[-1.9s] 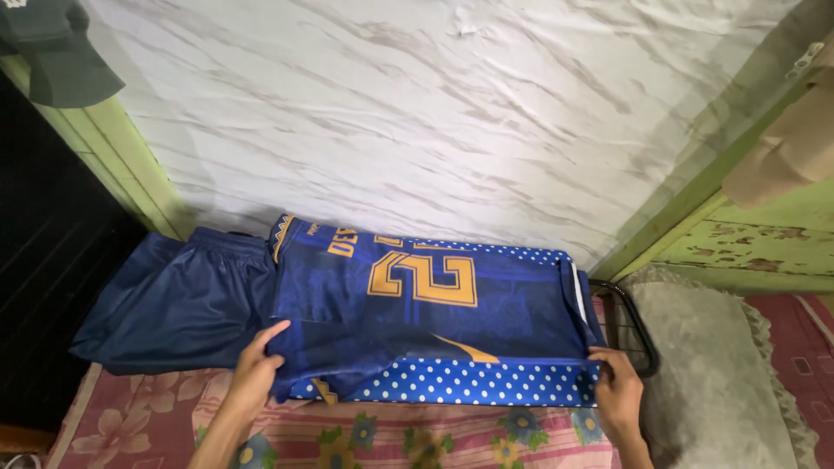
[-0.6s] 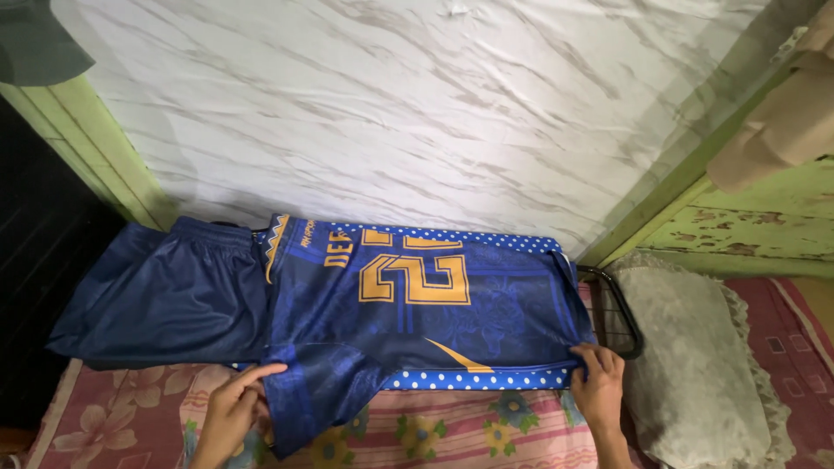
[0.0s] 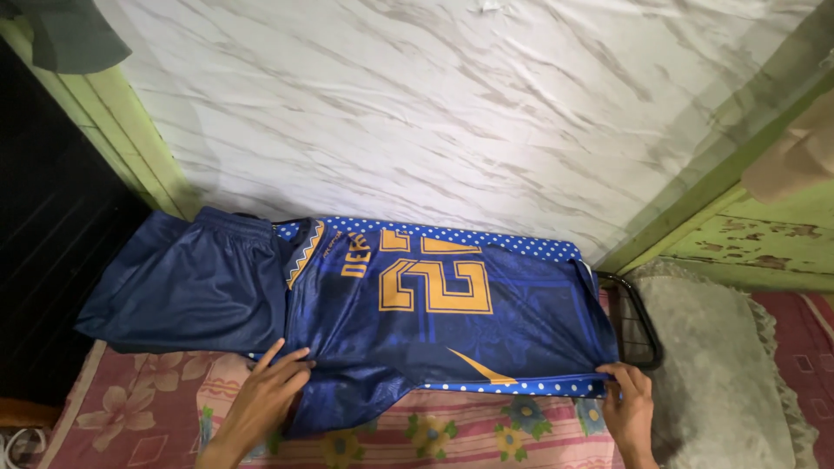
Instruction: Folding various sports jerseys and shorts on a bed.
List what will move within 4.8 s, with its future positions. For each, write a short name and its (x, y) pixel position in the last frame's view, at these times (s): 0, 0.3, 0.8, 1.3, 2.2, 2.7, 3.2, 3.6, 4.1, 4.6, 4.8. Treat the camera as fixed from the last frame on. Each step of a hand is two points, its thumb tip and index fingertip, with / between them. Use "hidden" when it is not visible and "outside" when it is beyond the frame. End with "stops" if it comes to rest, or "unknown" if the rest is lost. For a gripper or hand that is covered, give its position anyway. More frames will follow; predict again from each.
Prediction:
blue and yellow sports jersey: (437, 310) (437, 317) (440, 292) (439, 293) (435, 312) (434, 316) (434, 318) (435, 319) (426, 319) (440, 320) (440, 321)
left hand: (297, 385)/(307, 376) (297, 348)/(303, 332) (305, 259)/(302, 265) (291, 312)/(276, 296) (274, 324)/(262, 330) (273, 332)/(255, 338) (280, 325)/(275, 312) (309, 317)/(291, 299) (298, 322)/(304, 301) (273, 301)/(267, 283) (303, 264)/(290, 254)
right hand: (612, 385)/(601, 367) (610, 384)/(601, 373) (589, 303)/(594, 293) (598, 328)/(618, 324) (616, 372)/(614, 353) (618, 370)/(619, 358) (569, 346)/(568, 332) (385, 343)/(385, 328) (373, 348)/(381, 313) (545, 349)/(552, 327) (586, 339)/(601, 320)

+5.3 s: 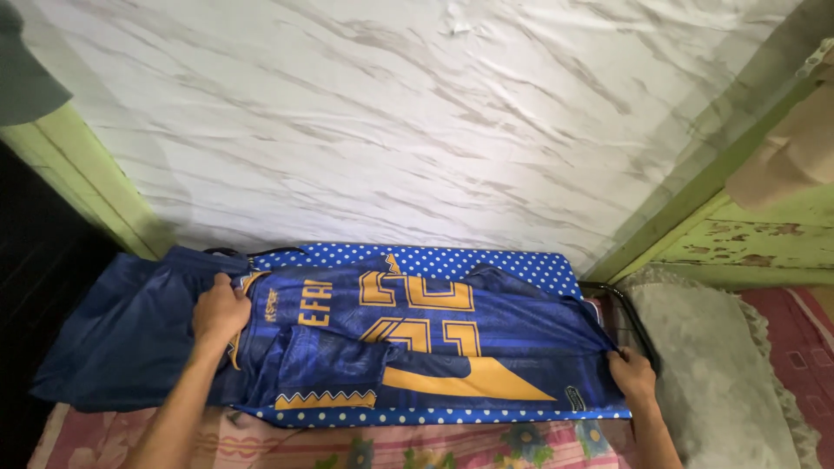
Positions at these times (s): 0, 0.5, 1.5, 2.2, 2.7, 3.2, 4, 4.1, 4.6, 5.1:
blue and yellow sports jersey: (424, 340) (420, 349) (425, 343) (434, 309) (434, 333) (430, 340) (423, 339) stops
left hand: (239, 287)/(226, 283) (304, 264)/(299, 243) (333, 254)/(324, 252) (309, 195)/(302, 196) (307, 260)/(304, 250) (295, 335)/(290, 318) (294, 324)/(303, 309) (290, 321)/(298, 311) (286, 309)/(284, 306) (304, 300)/(277, 282)
right hand: (611, 348)/(617, 345) (547, 288)/(554, 273) (515, 278)/(516, 264) (594, 240)/(605, 234) (599, 295)/(585, 281) (590, 344)/(584, 335) (358, 313)/(363, 288) (353, 315)/(365, 289) (369, 305)/(365, 291) (475, 315)/(477, 292)

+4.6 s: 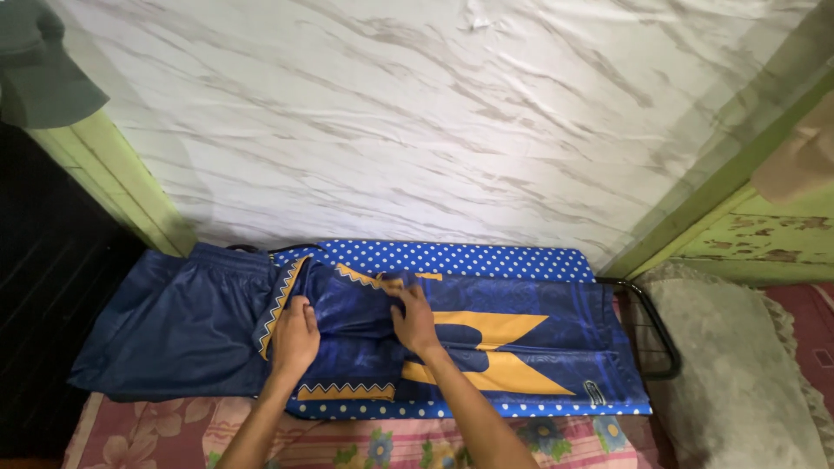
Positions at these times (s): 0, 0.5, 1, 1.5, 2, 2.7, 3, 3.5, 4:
blue and yellow sports jersey: (443, 339) (441, 338) (451, 342) (450, 343) (450, 339) (453, 340) (451, 335) (450, 335) (478, 340)
left hand: (310, 307)/(307, 304) (326, 297)/(300, 280) (330, 287)/(316, 297) (322, 273)/(325, 275) (314, 280)/(314, 259) (334, 307)/(313, 275) (393, 325)/(389, 291) (424, 351)/(420, 316) (454, 357)/(449, 320)
right hand: (392, 302)/(387, 289) (498, 313)/(500, 289) (605, 332)/(623, 316) (608, 333)/(619, 317) (611, 332)/(623, 318) (607, 328)/(634, 317) (604, 331)/(634, 335) (598, 339)/(617, 330) (644, 341)/(662, 326)

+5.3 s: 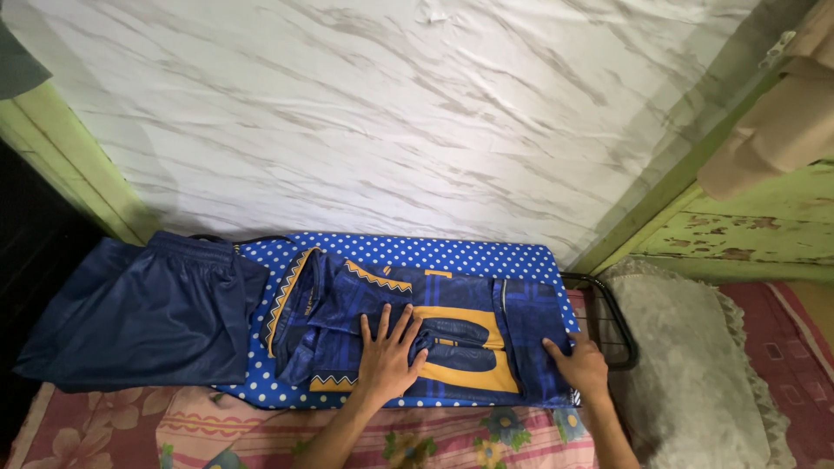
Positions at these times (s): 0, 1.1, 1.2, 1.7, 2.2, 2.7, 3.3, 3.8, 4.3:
blue and yellow sports jersey: (425, 335) (417, 340) (410, 340) (398, 332) (387, 333) (385, 329) (385, 324) (385, 327) (383, 331)
left hand: (423, 352)/(416, 317) (487, 348)/(482, 320) (473, 329)/(473, 308) (395, 303)/(402, 280) (344, 313)/(332, 280) (386, 306)/(377, 279) (379, 308)/(366, 279) (376, 310)/(369, 285) (369, 321)/(368, 299)
right hand: (545, 342)/(571, 332) (513, 355)/(523, 311) (476, 368)/(481, 318) (444, 361)/(446, 313) (435, 366)/(431, 335) (392, 317)/(400, 289) (420, 327)/(433, 298) (424, 346)/(443, 318) (441, 349)/(458, 319)

